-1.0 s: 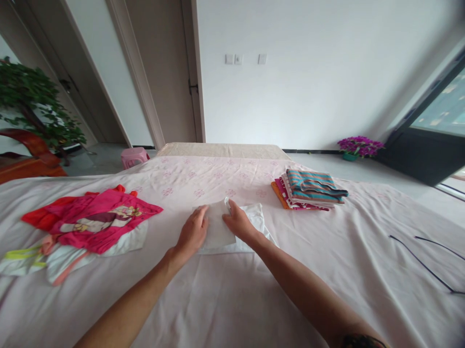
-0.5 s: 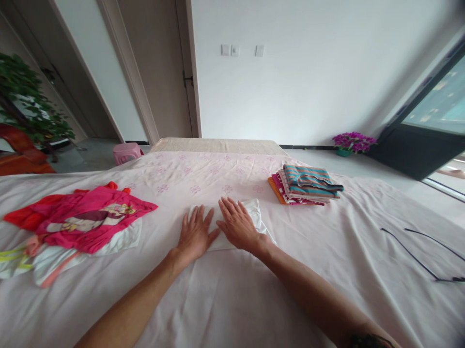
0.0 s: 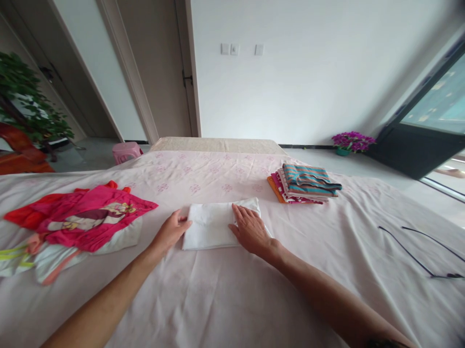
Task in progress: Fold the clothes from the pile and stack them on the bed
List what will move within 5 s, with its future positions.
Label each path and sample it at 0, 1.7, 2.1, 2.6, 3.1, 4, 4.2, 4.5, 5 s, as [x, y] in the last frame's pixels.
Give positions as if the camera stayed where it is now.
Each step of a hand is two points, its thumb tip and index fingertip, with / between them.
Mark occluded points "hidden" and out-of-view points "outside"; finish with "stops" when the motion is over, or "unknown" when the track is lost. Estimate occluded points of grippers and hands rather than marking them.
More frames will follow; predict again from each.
white folded garment: [222, 225] [232, 227] [235, 229] [229, 235] [229, 235] [246, 208] [271, 195] [310, 176] [316, 175]
left hand: [192, 221]/[186, 211] [222, 213]/[223, 202] [232, 224]/[229, 208] [226, 227]/[222, 210] [227, 249]/[223, 222] [201, 225]/[202, 211] [202, 226]/[205, 214] [203, 227]/[207, 217] [203, 228]/[208, 218]
right hand: [232, 225]/[232, 208] [228, 211]/[222, 220] [239, 211]/[235, 203] [229, 224]/[227, 208] [220, 214]/[218, 205] [251, 192]/[251, 196] unknown

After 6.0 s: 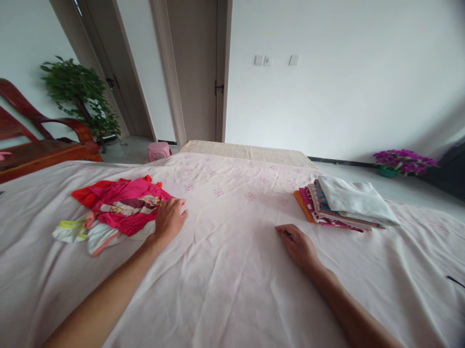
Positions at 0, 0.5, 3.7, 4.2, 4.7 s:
pink cartoon T-shirt: [131, 205] hidden [281, 192] [230, 251] [228, 244]

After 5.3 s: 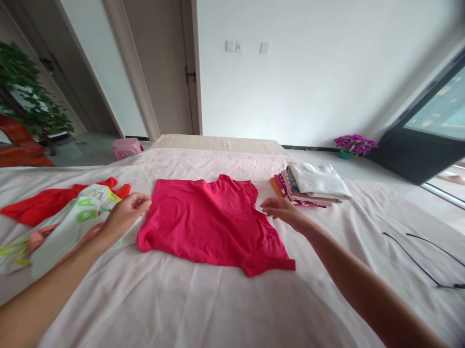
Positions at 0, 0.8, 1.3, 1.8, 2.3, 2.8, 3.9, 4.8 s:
pink cartoon T-shirt: [211, 223] [204, 221] [208, 172] [205, 180] [207, 198] [205, 219] [206, 219] [204, 202]
right hand: [265, 211]/[263, 209] [286, 247]/[277, 235] [268, 138]/[267, 145] [267, 196]/[261, 196] [282, 218]/[277, 224] [267, 219]/[259, 222] [280, 255]/[271, 252] [264, 190]/[264, 188]

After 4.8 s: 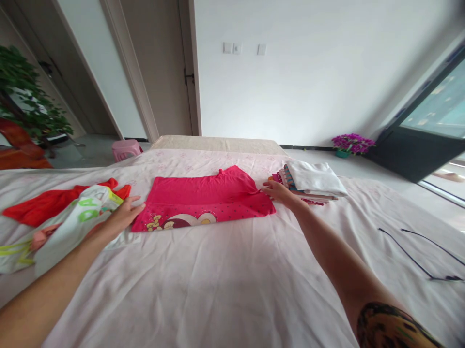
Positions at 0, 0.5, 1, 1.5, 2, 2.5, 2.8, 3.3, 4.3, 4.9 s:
pink cartoon T-shirt: [203, 201] [203, 201] [206, 212] [206, 212] [206, 212] [202, 215] [206, 213] [205, 220] stops
right hand: [262, 189]/[262, 187] [268, 211]/[266, 200] [284, 213]/[278, 209] [250, 219]/[245, 204] [253, 188]/[249, 188] [243, 180]/[243, 176] [254, 179]/[249, 177] [266, 198]/[259, 197] [261, 190]/[262, 186] [262, 191]/[259, 183]

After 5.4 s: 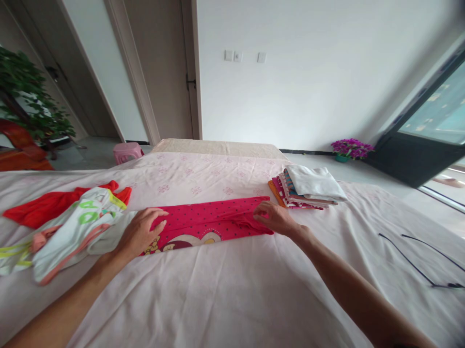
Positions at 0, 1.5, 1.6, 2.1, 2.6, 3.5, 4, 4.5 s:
pink cartoon T-shirt: [208, 222] [207, 223] [209, 222] [209, 222] [206, 224] [205, 222] [230, 219] [236, 219]
left hand: [164, 221]/[167, 214] [147, 230]/[149, 231] [150, 226]/[148, 230] [182, 227]/[184, 210] [152, 212]/[145, 211] [155, 214]/[157, 209] [214, 207]/[209, 204] [231, 211]/[228, 204]
right hand: [256, 217]/[256, 215] [278, 224]/[267, 224] [275, 219]/[267, 219] [248, 216]/[245, 202] [230, 213]/[228, 199] [215, 227]/[213, 210] [240, 203]/[235, 196] [241, 203]/[236, 194]

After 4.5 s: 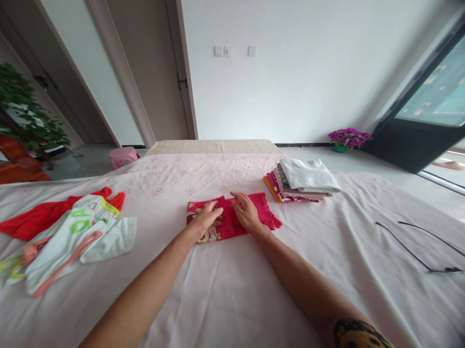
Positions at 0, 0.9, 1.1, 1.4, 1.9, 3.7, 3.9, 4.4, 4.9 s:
pink cartoon T-shirt: [230, 217] [215, 220] [194, 224] [196, 223] [201, 221] [221, 222] stops
left hand: [224, 210]/[222, 203] [186, 213]/[182, 204] [160, 217]/[154, 206] [188, 219]/[191, 210] [207, 230]/[205, 213] [226, 212]/[224, 202] [212, 211]/[217, 205] [226, 222]/[222, 207] [209, 235]/[206, 214]
right hand: [234, 201]/[230, 193] [249, 193]/[243, 190] [245, 199]/[242, 198] [235, 207]/[239, 197] [241, 209]/[235, 198] unknown

